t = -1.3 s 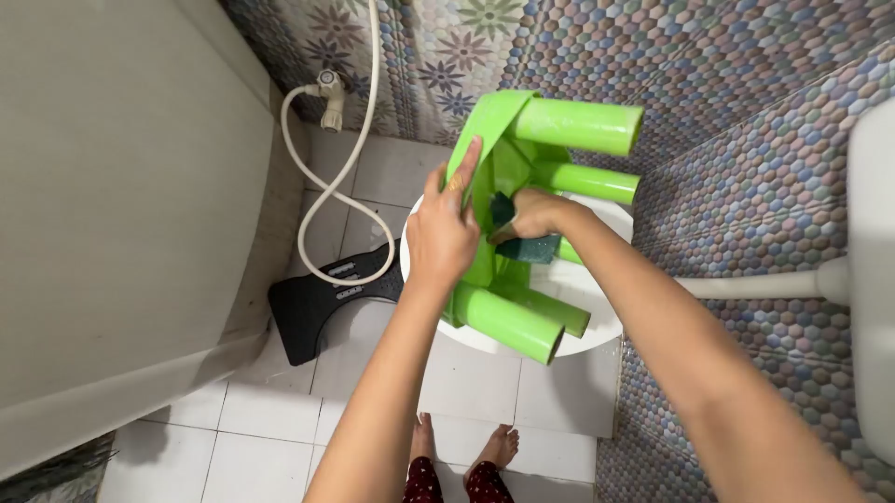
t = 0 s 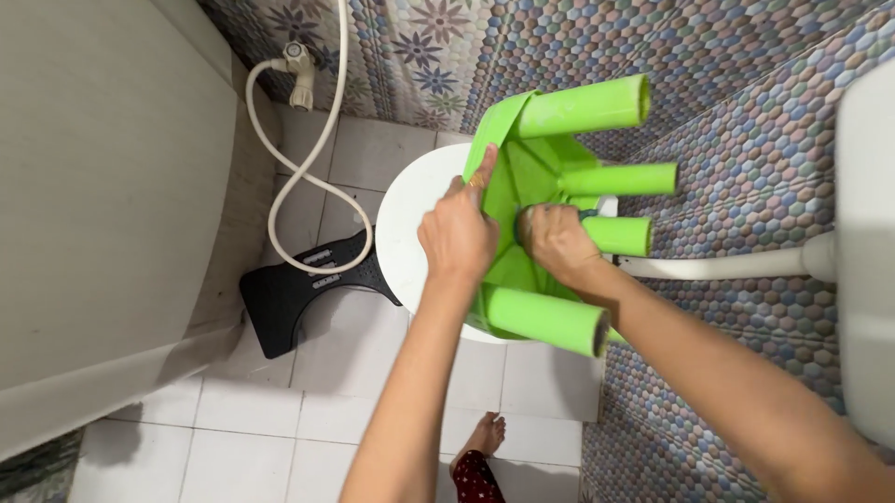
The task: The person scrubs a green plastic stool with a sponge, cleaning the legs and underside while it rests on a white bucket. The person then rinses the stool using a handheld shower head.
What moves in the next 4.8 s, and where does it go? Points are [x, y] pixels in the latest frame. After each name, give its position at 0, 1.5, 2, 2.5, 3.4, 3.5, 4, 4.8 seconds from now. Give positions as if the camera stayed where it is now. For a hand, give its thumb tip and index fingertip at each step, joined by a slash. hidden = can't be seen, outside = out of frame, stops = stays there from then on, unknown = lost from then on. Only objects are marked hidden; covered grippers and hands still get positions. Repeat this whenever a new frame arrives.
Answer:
green plastic stool: [529, 217] [514, 228] [493, 235] [452, 235] [454, 235] [454, 235] [454, 237] [459, 241]
dark green scrub sponge: [548, 221] [546, 251] [535, 266] [525, 272] [471, 300] [470, 289] [468, 286] [480, 290]
left hand: [472, 218]/[493, 147] [441, 282]/[453, 215] [399, 293]/[374, 242] [381, 286]/[368, 262] [441, 305]/[442, 249] [438, 318]/[445, 255] stops
right hand: [537, 226]/[539, 215] [508, 253]/[505, 214] [525, 230]/[505, 237] [543, 245]/[514, 245] [477, 325]/[454, 306] [470, 305]/[453, 290] [467, 299]/[449, 284] [484, 310]/[461, 288]

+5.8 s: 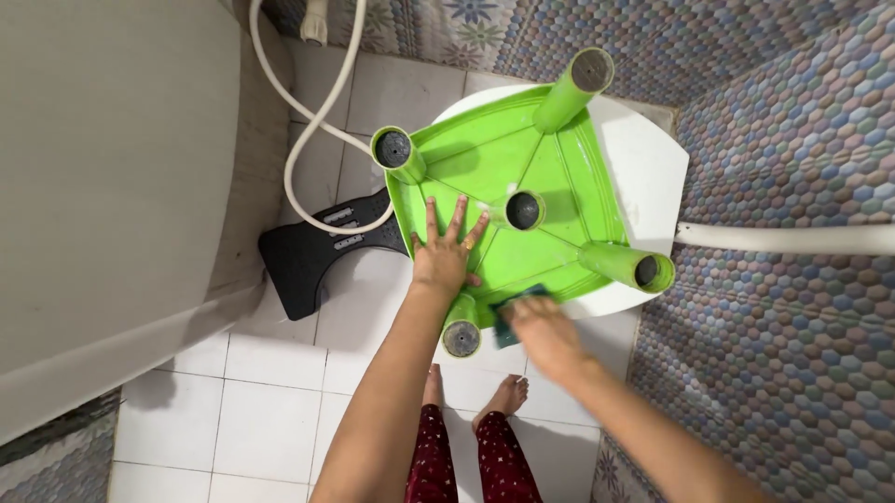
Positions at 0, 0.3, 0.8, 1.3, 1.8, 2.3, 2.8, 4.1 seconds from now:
green plastic stool: [506, 204] [508, 184] [506, 152] [506, 154] [507, 165] [492, 142] [490, 147] [509, 148]
dark green scrub sponge: [519, 313] [596, 237] [591, 177] [559, 245] [566, 256] [580, 263] [565, 216] [590, 237]
left hand: [477, 288]/[489, 213] [436, 259]/[405, 252] [451, 233]/[435, 211] [466, 279]/[443, 232] [471, 282]/[453, 239] [524, 272]/[491, 232] [469, 261]/[405, 217] [520, 261]/[489, 238]
right hand: [530, 330]/[513, 314] [601, 257]/[590, 247] [594, 203]/[580, 169] [556, 261]/[549, 245] [576, 262]/[561, 247] [585, 284]/[580, 251] [564, 228]/[553, 207] [594, 264]/[593, 225]

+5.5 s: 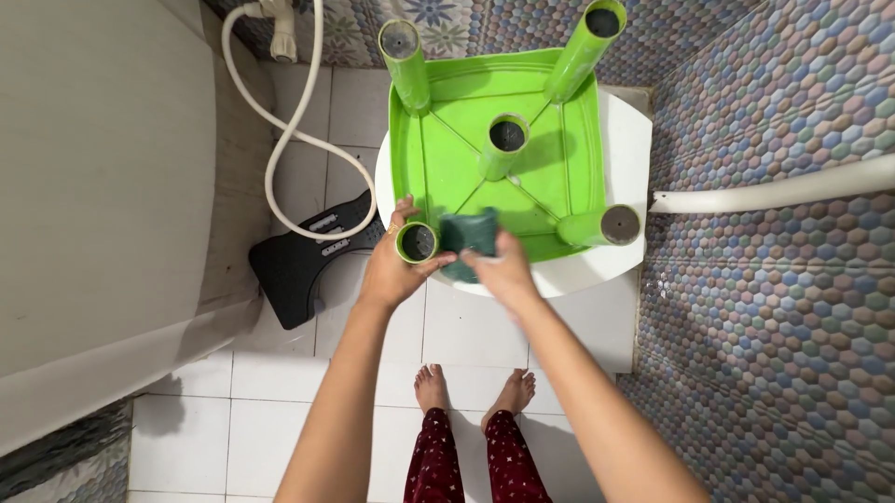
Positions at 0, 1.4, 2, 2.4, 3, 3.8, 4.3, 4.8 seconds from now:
green plastic stool: [495, 162] [490, 154] [490, 157] [490, 158] [495, 160] [499, 159] [504, 158] [508, 142]
dark green scrub sponge: [468, 242] [479, 237] [528, 227] [525, 225] [511, 262] [552, 242] [561, 167] [510, 185]
left hand: [458, 260]/[413, 206] [462, 288]/[446, 231] [467, 285]/[445, 235] [467, 287]/[446, 236] [466, 292]/[444, 237] [479, 290]/[451, 238] [543, 284]/[518, 242] [474, 258]/[457, 213]
right hand: [468, 252]/[468, 228] [471, 253]/[457, 237] [532, 235]/[536, 227] [525, 230]/[518, 221] [518, 272]/[500, 253] [563, 250]/[551, 228] [575, 178]/[564, 167] [527, 200]/[516, 179]

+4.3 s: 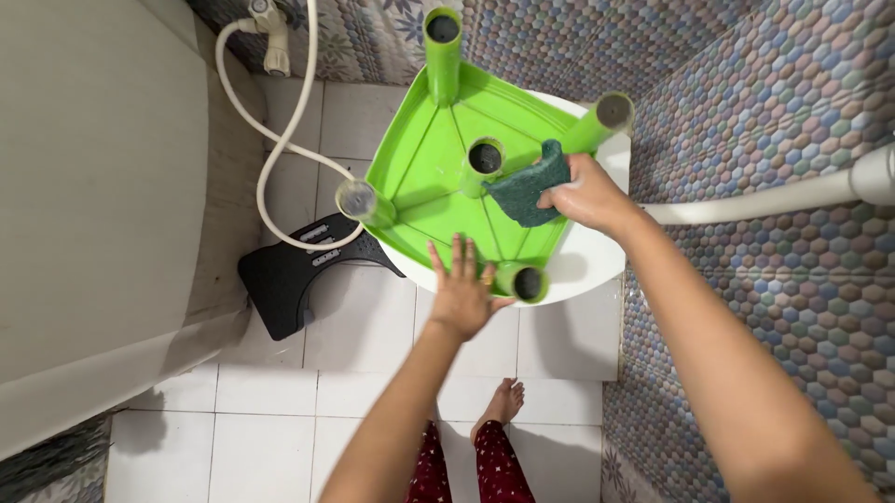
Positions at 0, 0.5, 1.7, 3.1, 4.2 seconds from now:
green plastic stool: [475, 179] [479, 164] [451, 164] stops
dark green scrub sponge: [530, 189] [481, 204] [495, 217] [506, 244] [513, 197]
left hand: [514, 299]/[492, 259] [449, 274]/[434, 230] [434, 304]/[399, 281] [445, 280]/[422, 236] [429, 289]/[425, 242]
right hand: [543, 199]/[534, 188] [497, 219]/[486, 199] [505, 229]/[496, 207] [468, 275]/[451, 261] [489, 228]/[473, 199]

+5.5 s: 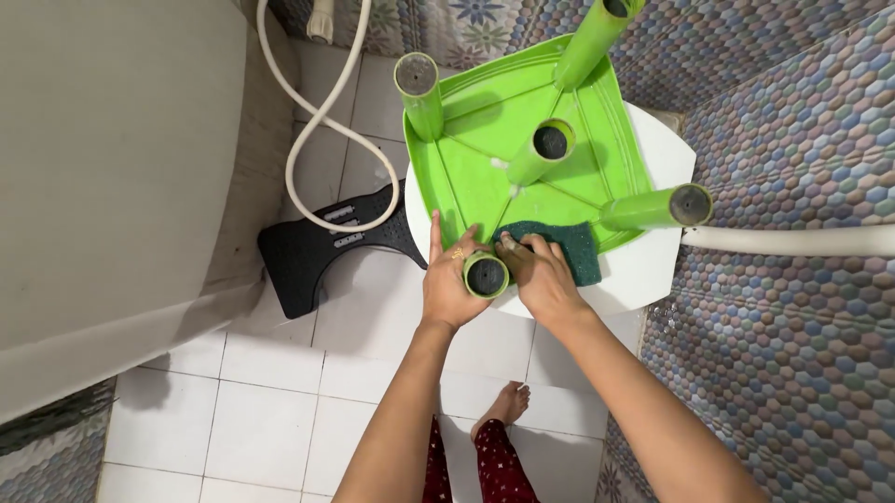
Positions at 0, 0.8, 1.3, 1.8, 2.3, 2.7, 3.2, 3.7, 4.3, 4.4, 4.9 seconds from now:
dark green scrub sponge: [557, 247] [576, 230] [555, 253] [564, 248] [543, 245] [576, 234] [642, 148] [551, 259] [523, 254] [529, 256] [548, 238]
left hand: [502, 273]/[492, 250] [490, 280]/[476, 256] [491, 283]/[476, 254] [491, 284]/[475, 257] [492, 281]/[476, 252] [486, 282]/[473, 251] [600, 303]/[557, 241] [475, 267]/[438, 230] [470, 262]/[457, 234] stops
right hand: [512, 260]/[499, 245] [542, 236]/[535, 206] [516, 258]/[506, 256] [525, 248]/[513, 245] [507, 266]/[491, 243] [544, 236]/[537, 209] [636, 135]/[637, 107] [514, 255]/[501, 234] [498, 261]/[475, 241] [504, 260]/[479, 238] [510, 230]/[512, 203]

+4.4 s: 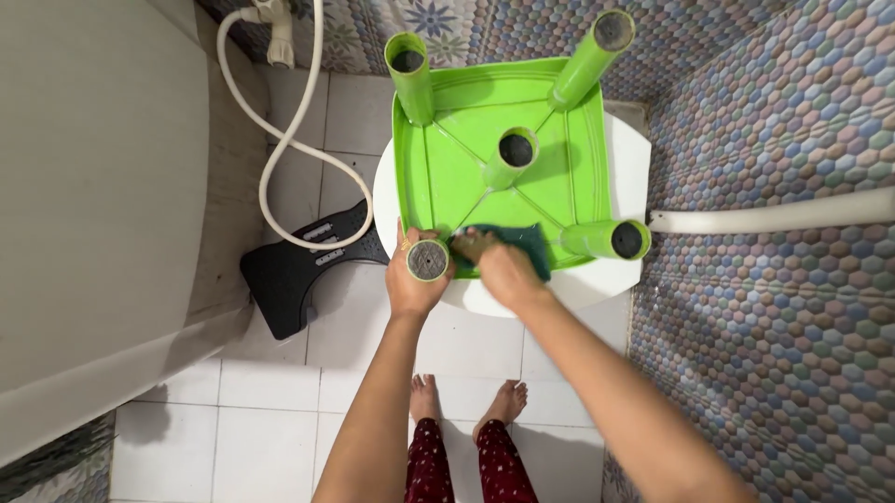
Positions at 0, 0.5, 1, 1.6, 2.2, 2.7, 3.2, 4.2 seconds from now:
green plastic stool: [501, 170] [500, 166] [499, 165] [497, 163] [479, 151] [431, 137] [434, 137] [444, 137]
dark green scrub sponge: [509, 247] [527, 227] [540, 235] [530, 251] [519, 220] [485, 201] [488, 178] [490, 224]
left hand: [448, 260]/[432, 237] [449, 255]/[433, 234] [451, 259]/[429, 238] [452, 256]/[428, 238] [434, 249]/[409, 226] [418, 245]/[397, 233] [422, 244]/[401, 235] [429, 244]/[407, 230]
right hand: [484, 254]/[458, 235] [489, 223]/[488, 196] [505, 223]/[512, 199] [489, 243]/[492, 217] [498, 230]/[472, 192] [460, 225]/[426, 190] [467, 189]/[433, 170] [455, 229]/[453, 230]

